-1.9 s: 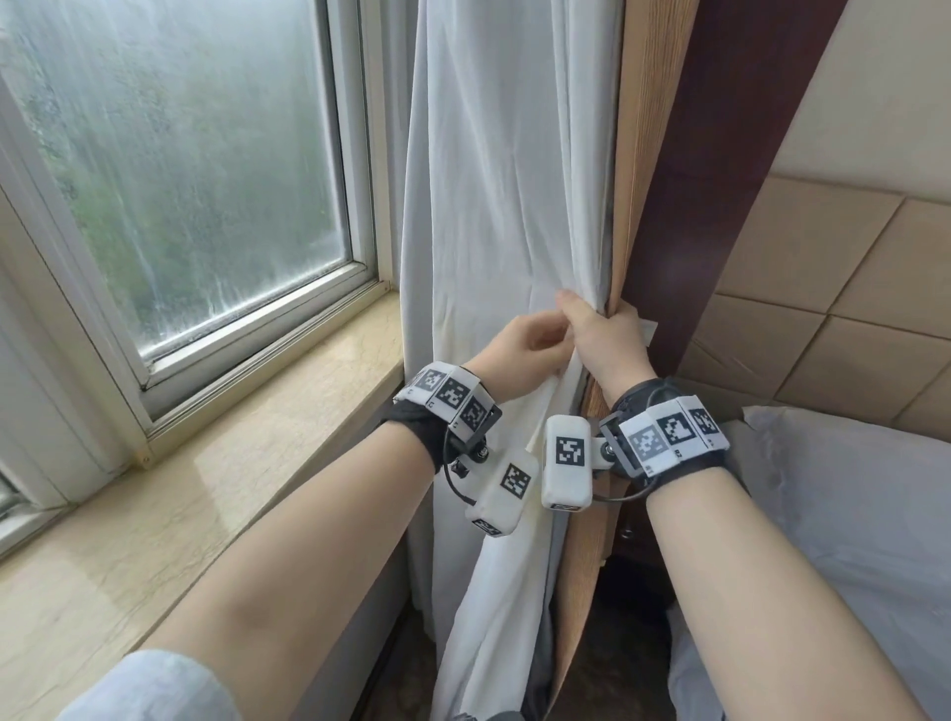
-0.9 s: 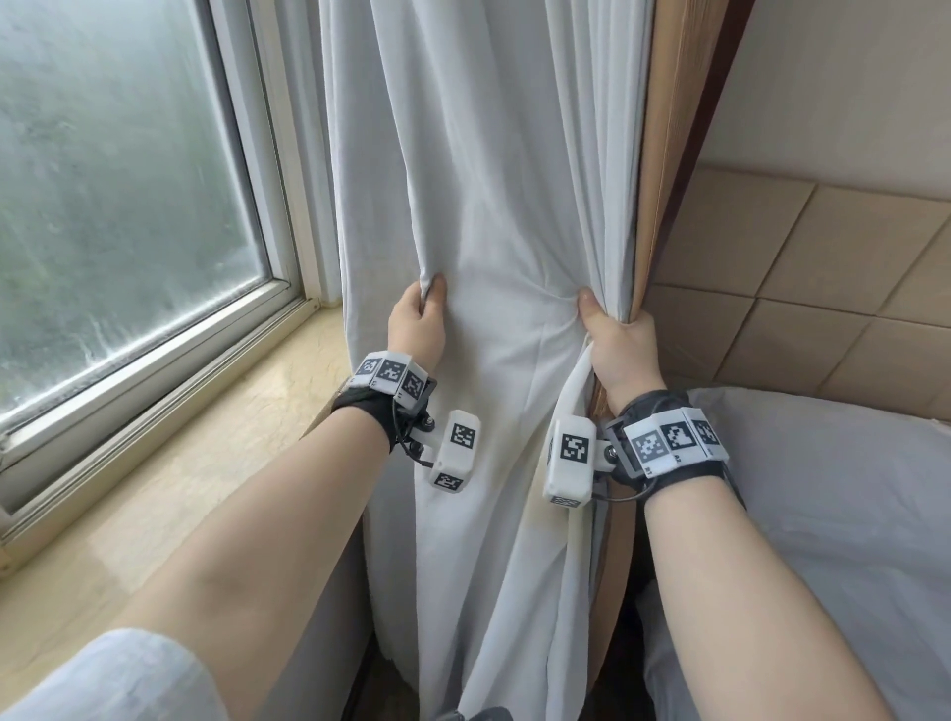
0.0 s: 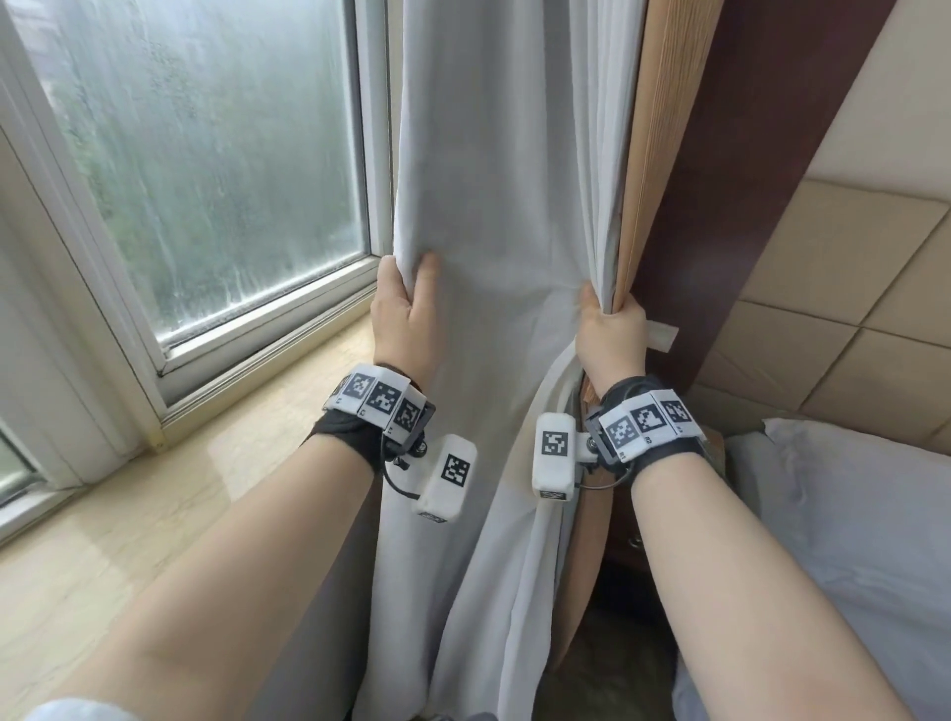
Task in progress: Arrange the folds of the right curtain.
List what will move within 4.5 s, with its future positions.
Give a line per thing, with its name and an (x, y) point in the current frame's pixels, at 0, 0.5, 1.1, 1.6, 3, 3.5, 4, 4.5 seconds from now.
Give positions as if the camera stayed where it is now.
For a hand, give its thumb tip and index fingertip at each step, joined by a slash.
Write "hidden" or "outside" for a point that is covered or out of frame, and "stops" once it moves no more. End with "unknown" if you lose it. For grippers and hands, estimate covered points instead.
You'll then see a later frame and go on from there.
white sheer curtain: (502, 327) (486, 336) (487, 320) (529, 328) (522, 309) (513, 319) (524, 323) (513, 321)
tan heavy curtain: (629, 260) (600, 274) (601, 268) (637, 269) (660, 255) (643, 261) (620, 269) (608, 268)
left hand: (433, 256)/(431, 279) (510, 316)/(499, 278) (527, 369)/(527, 326) (527, 344)/(519, 338) (427, 258)/(429, 276) (434, 234)/(433, 272) (506, 317)/(515, 287) (555, 357)/(558, 365)
right hand: (587, 281)/(586, 286) (540, 302)/(540, 327) (486, 317)/(519, 306) (574, 299)/(579, 303) (605, 292)/(606, 290) (591, 295)/(597, 295) (566, 313)/(561, 324) (532, 295)/(561, 303)

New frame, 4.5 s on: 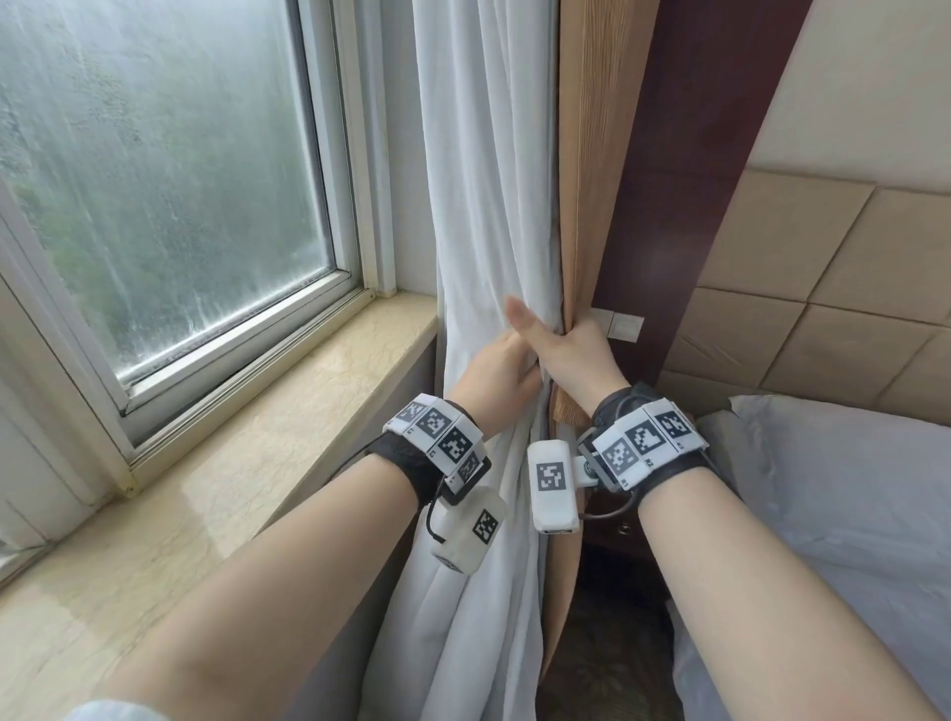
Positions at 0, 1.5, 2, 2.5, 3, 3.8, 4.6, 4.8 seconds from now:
white sheer curtain: (493, 327) (537, 306) (538, 309) (529, 316) (533, 325) (535, 323) (540, 289) (536, 278)
tan heavy curtain: (581, 268) (641, 249) (643, 252) (642, 255) (621, 257) (619, 270) (645, 241) (644, 236)
left hand: (537, 359)/(541, 366) (492, 230)/(521, 242) (495, 234)/(494, 263) (498, 233)/(467, 262) (543, 261)/(534, 260) (580, 267)/(577, 292) (479, 247)/(453, 239) (470, 237)/(423, 231)
right hand: (511, 299)/(537, 305) (588, 343)/(597, 345) (588, 342)/(594, 328) (607, 321)/(601, 300) (573, 337)/(571, 318) (576, 324)/(588, 290) (605, 299)/(602, 285) (596, 297)/(601, 291)

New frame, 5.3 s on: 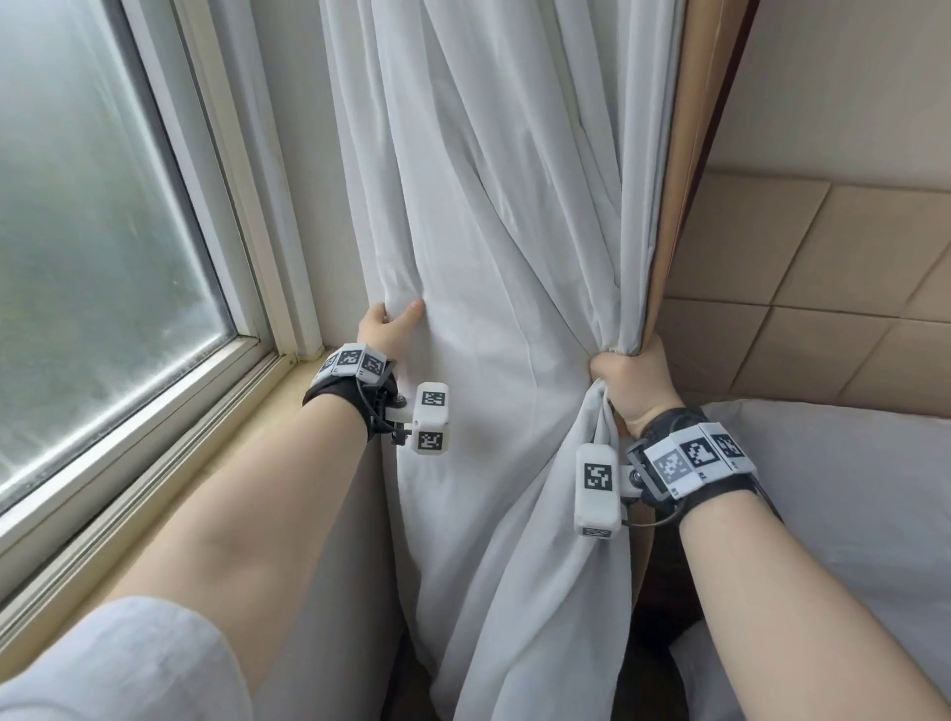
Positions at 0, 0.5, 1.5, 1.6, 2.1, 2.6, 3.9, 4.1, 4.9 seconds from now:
white sheer curtain: (513, 342) (503, 336) (521, 333) (521, 329) (526, 326) (481, 345) (496, 339) (493, 342) (526, 333)
tan heavy curtain: (660, 282) (649, 271) (663, 270) (665, 267) (681, 260) (638, 273) (597, 278) (600, 280) (652, 273)
left hand: (417, 300)/(412, 315) (380, 309)/(367, 312) (426, 304)/(389, 313) (423, 300)/(361, 301) (418, 305)/(423, 307) (332, 318)/(330, 319) (536, 335)/(527, 334) (553, 382)/(550, 337) (427, 288)/(384, 299)
right hand: (597, 367)/(596, 367) (602, 346)/(606, 340) (611, 352)/(625, 346) (613, 352)/(616, 348) (622, 348)/(619, 344) (601, 334)/(596, 310) (541, 339)/(540, 326) (524, 329)/(539, 308) (573, 337)/(580, 316)

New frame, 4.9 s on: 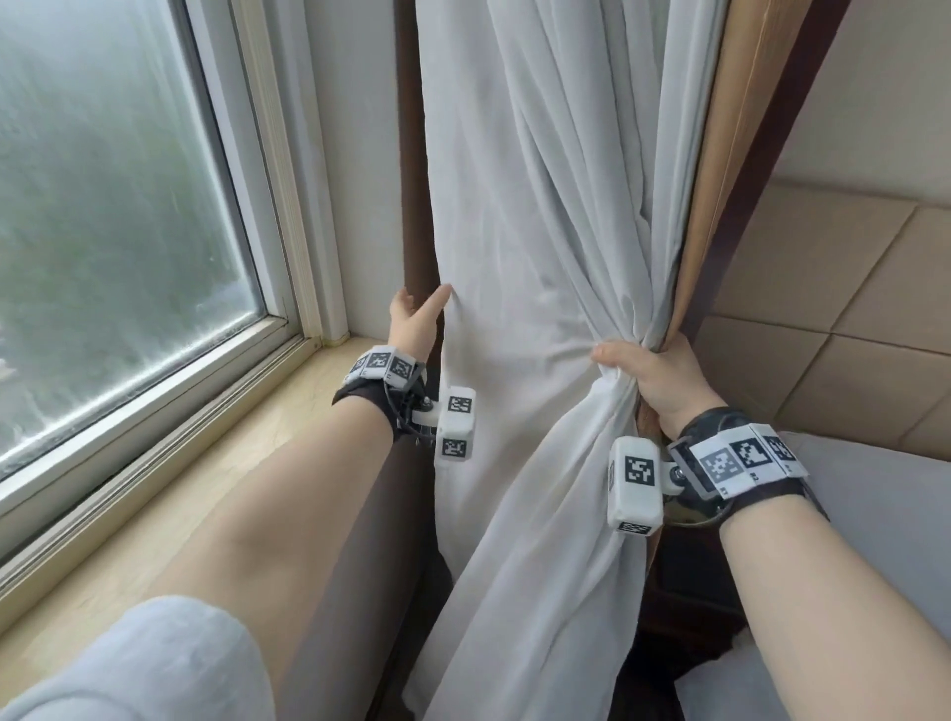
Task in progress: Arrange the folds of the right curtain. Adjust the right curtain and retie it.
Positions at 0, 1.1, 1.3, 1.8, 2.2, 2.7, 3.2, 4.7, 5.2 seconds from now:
white sheer curtain: (542, 342) (506, 336) (487, 345) (418, 598) (394, 633) (372, 632) (353, 646) (370, 649) (358, 635)
tan heavy curtain: (685, 290) (584, 294) (558, 310) (504, 359) (496, 349) (465, 353) (476, 344) (466, 334) (460, 332)
left hand: (449, 285)/(408, 292) (613, 333)/(516, 292) (571, 325)/(495, 301) (460, 338)/(427, 319) (430, 354)/(414, 343) (393, 352)/(385, 339) (376, 371)/(357, 365) (463, 346)/(423, 299) (412, 326)/(392, 308)
right hand: (593, 350)/(602, 329) (536, 347)/(549, 325) (505, 372)/(527, 328) (555, 369)/(570, 364) (557, 328)/(607, 312) (451, 356)/(475, 374) (562, 318)/(594, 293) (436, 377)/(433, 356) (442, 392)/(426, 398)

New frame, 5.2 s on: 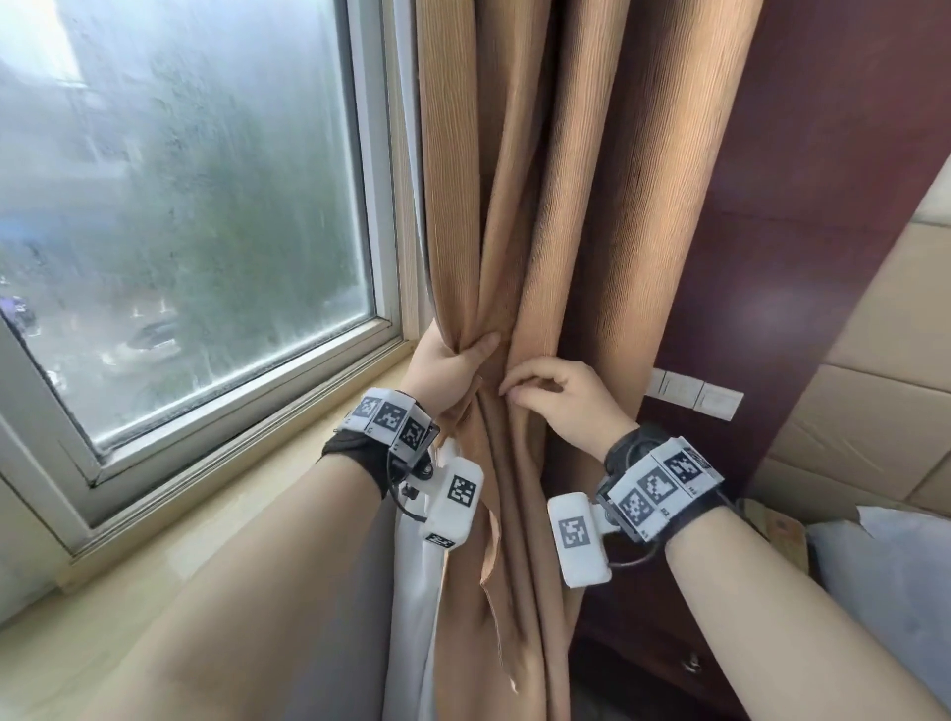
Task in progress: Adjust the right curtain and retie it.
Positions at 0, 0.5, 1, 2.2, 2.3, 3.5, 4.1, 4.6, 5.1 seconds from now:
white sheer curtain: (413, 595) (405, 597) (404, 590) (392, 600) (390, 605) (385, 598) (395, 582) (402, 591) (388, 614)
tan heavy curtain: (535, 342) (528, 348) (522, 347) (517, 350) (519, 354) (514, 353) (530, 360) (529, 368) (527, 368)
left hand: (494, 332)/(478, 316) (495, 384)/(502, 360) (498, 331)/(478, 318) (467, 348)/(472, 331) (477, 334)/(477, 323) (473, 327)/(451, 309) (455, 309)/(423, 295) (474, 319)/(439, 301) (474, 333)/(451, 311)
right hand: (513, 393)/(498, 396) (491, 407)/(485, 407) (504, 428)/(484, 441) (466, 388)/(469, 382) (469, 384)/(470, 369) (556, 346)/(604, 329) (647, 360)/(648, 368) (546, 379)/(564, 401) (481, 375)/(494, 402)

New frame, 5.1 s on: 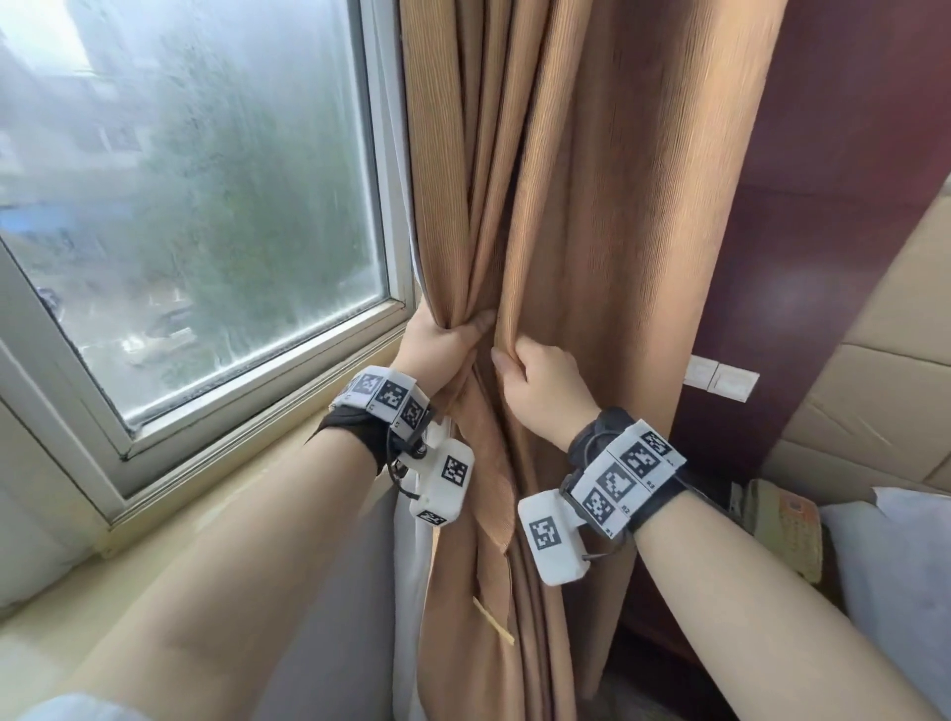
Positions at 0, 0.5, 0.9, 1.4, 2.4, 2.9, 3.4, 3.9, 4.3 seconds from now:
white sheer curtain: (409, 580) (416, 575) (415, 580) (408, 568) (418, 560) (408, 572) (416, 585) (408, 576) (405, 558)
left hand: (490, 308)/(466, 287) (533, 336)/(510, 298) (505, 308)/(489, 296) (490, 298)/(466, 283) (490, 295)/(473, 282) (488, 309)/(480, 298) (528, 332)/(508, 303) (495, 311)/(470, 298) (485, 310)/(455, 282)
right hand: (497, 349)/(511, 375) (502, 374)/(485, 350) (488, 377)/(496, 393) (654, 316)/(704, 286) (536, 336)/(561, 351) (494, 383)/(496, 372) (488, 403)/(485, 376) (589, 360)/(594, 338) (626, 311)/(679, 297)

